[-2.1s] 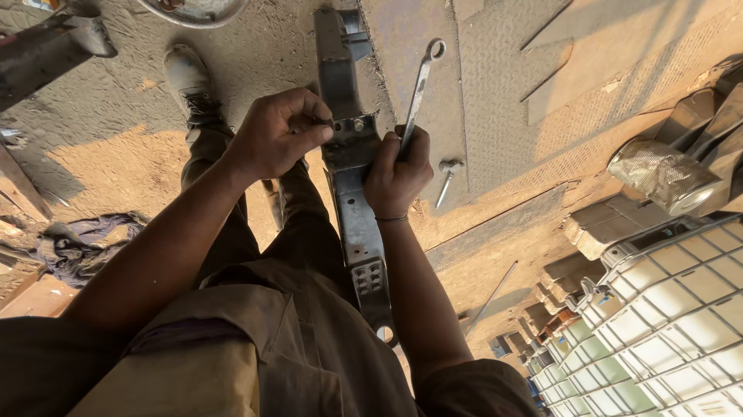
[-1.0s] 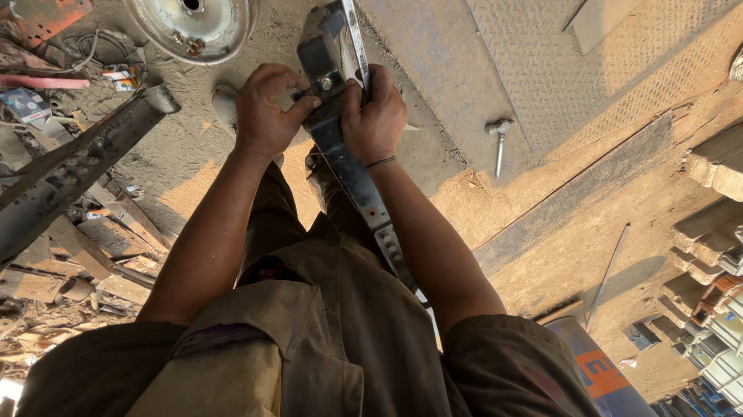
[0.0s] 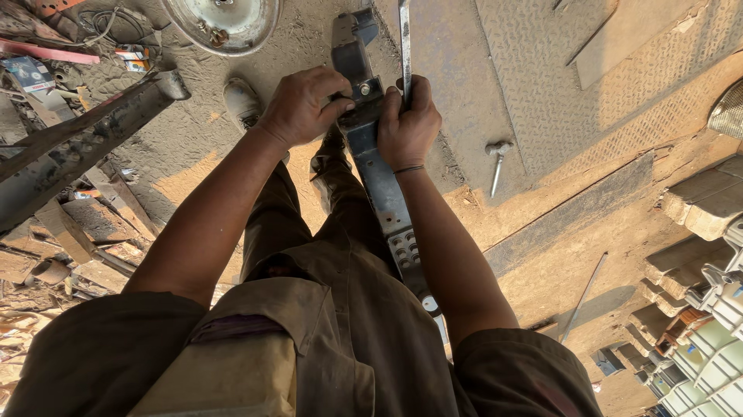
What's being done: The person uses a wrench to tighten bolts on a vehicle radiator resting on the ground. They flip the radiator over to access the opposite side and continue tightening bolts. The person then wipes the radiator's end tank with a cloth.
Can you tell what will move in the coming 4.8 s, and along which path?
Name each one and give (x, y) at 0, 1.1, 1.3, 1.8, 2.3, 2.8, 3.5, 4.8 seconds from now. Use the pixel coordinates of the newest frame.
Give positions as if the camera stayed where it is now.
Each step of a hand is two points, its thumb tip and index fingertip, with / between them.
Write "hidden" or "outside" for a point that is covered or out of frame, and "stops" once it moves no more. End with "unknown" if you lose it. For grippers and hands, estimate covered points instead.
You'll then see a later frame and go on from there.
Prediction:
silver ring wrench: (405, 56) (393, 48) (392, 44) (409, 43) (402, 53) stops
vehicle radiator: (381, 185) (370, 168) (374, 169) (384, 162) (380, 161) (384, 164) stops
left hand: (351, 106)/(347, 92) (338, 97)/(344, 85) (334, 93)/(351, 83) (362, 91)/(363, 85) (364, 102)/(348, 90) (360, 105)/(360, 88) (352, 111)/(359, 95) (359, 112)/(356, 91)
right hand: (394, 84)/(400, 82) (383, 72)/(394, 66) (383, 70)/(394, 64) (402, 65)/(409, 65) (393, 74)/(398, 79) (400, 76)/(405, 82) (395, 81)/(399, 83) (398, 77)/(403, 76)

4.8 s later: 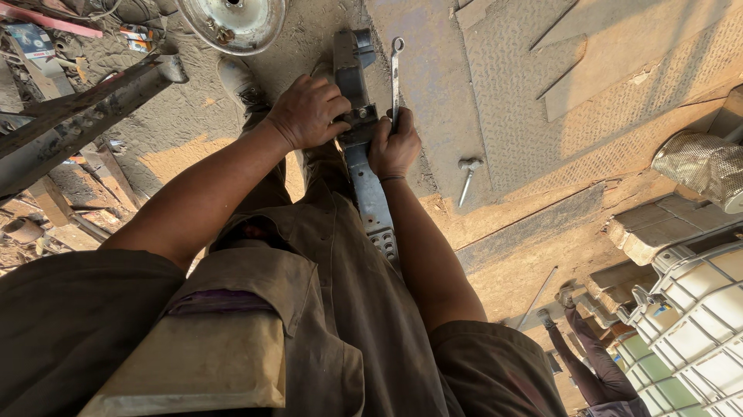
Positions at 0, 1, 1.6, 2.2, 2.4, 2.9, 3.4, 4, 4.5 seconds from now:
silver ring wrench: (395, 88) (396, 88) (399, 89) (399, 90) (399, 91) (399, 91) (402, 89) (383, 55) (350, 47)
vehicle radiator: (367, 180) (368, 184) (369, 184) (369, 183) (369, 184) (369, 185) (372, 183) (373, 164) (374, 166)
left hand: (349, 128)/(349, 110) (352, 124)/(353, 108) (353, 123)/(354, 106) (352, 123)/(357, 108) (350, 120)/(354, 111) (351, 124)/(353, 111) (356, 119)/(359, 111) (356, 128)/(363, 102) (368, 120)/(358, 101)
right hand: (386, 107)/(390, 105) (387, 107)/(391, 105) (389, 109)/(393, 107) (389, 109)/(393, 107) (389, 108)/(392, 107) (389, 111)/(393, 109) (392, 111)/(396, 111) (375, 75)/(368, 64) (352, 81)/(349, 79)

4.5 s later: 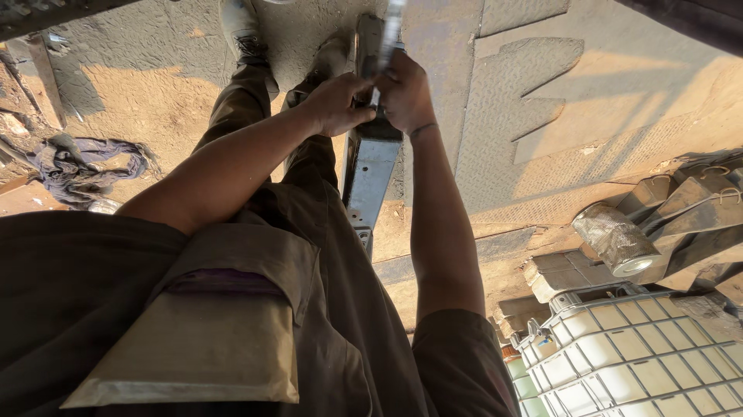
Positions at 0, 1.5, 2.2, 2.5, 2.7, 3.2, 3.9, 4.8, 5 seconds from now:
silver ring wrench: (389, 41) (421, 68) (429, 85) (426, 69) (378, 28) (429, 75) (429, 104) (415, 56) (428, 110)
right hand: (379, 73)/(377, 70) (397, 78)/(396, 76) (405, 81)/(400, 84) (397, 75)/(394, 73) (363, 55)/(379, 61) (401, 71)/(398, 73) (417, 88)/(409, 93) (398, 60)/(400, 57) (421, 92)/(420, 99)

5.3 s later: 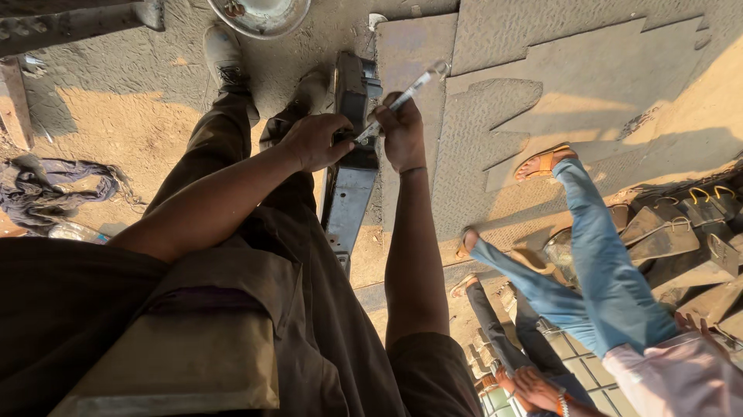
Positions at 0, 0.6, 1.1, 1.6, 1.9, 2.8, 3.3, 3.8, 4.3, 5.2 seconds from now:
silver ring wrench: (398, 102) (399, 105) (402, 146) (382, 85) (390, 87) (402, 128) (392, 91) (403, 108) (405, 109) (368, 79)
left hand: (355, 145)/(351, 125) (350, 144)/(348, 130) (349, 143)/(347, 131) (352, 147)/(346, 129) (351, 144)/(346, 129) (350, 141)/(346, 129) (351, 144)/(346, 129) (352, 145)/(348, 132) (358, 152)/(350, 127) (370, 149)/(357, 128)
right hand: (376, 101)/(379, 101) (387, 96)/(382, 100) (404, 131)/(394, 132) (366, 87)/(364, 87) (377, 84)/(370, 89) (402, 115)/(394, 117) (382, 83)/(374, 90) (398, 97)/(385, 104) (408, 91)/(395, 96) (358, 79)/(349, 89)

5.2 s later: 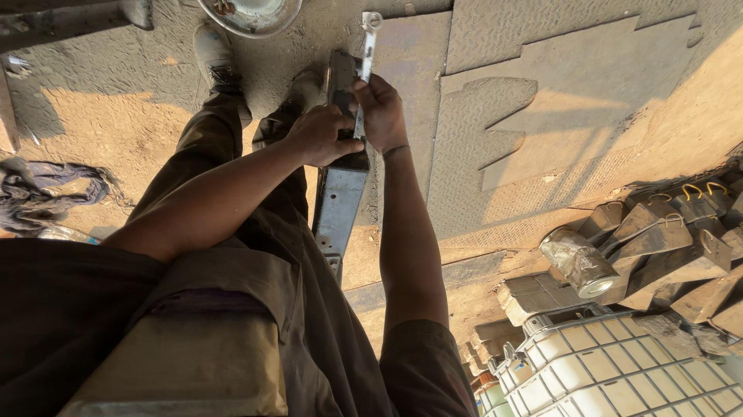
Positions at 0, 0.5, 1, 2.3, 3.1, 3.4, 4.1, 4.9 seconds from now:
silver ring wrench: (365, 76) (406, 117) (379, 76) (393, 229) (352, 284) (350, 285) (274, 396) (273, 346)
vehicle radiator: (341, 185) (339, 183) (339, 175) (343, 233) (350, 275) (345, 297) (320, 293) (324, 279)
left hand: (367, 149)/(354, 127) (357, 145)/(351, 131) (358, 139)/(350, 119) (340, 177)/(351, 115) (362, 254)/(384, 219) (375, 305)/(369, 282) (334, 290)/(341, 280) (360, 305)/(360, 297)
right hand: (354, 76)/(345, 87) (410, 108)/(397, 106) (368, 68)/(357, 76) (388, 233)/(383, 239) (352, 285)/(351, 284) (346, 287)/(344, 279) (279, 396)/(274, 386) (282, 352)/(271, 338)

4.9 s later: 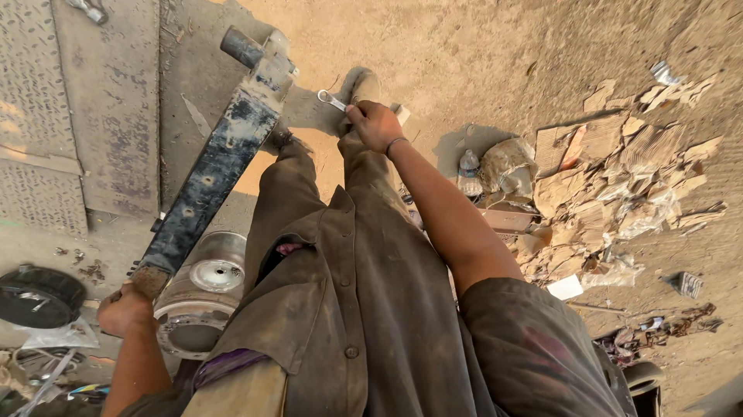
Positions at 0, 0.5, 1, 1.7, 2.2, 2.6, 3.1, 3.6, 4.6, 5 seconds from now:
silver ring wrench: (346, 109) (290, 112) (324, 132) hidden hidden hidden (362, 174) hidden hidden hidden
vehicle radiator: (211, 174) (218, 167) (262, 140) (253, 141) (250, 136) stops
left hand: (121, 270)/(120, 281) (161, 261)/(110, 264) (307, 170)/(259, 138) (324, 176)/(284, 146) (328, 142)/(309, 113) stops
right hand: (338, 97)/(345, 111) (291, 99)/(304, 123) (324, 121)/(326, 146) (317, 91)/(320, 107) (319, 98)/(321, 107) (324, 108)/(319, 125) (334, 121)/(328, 137) (321, 108)/(314, 120) (322, 104)/(316, 107) (320, 104)/(315, 108)

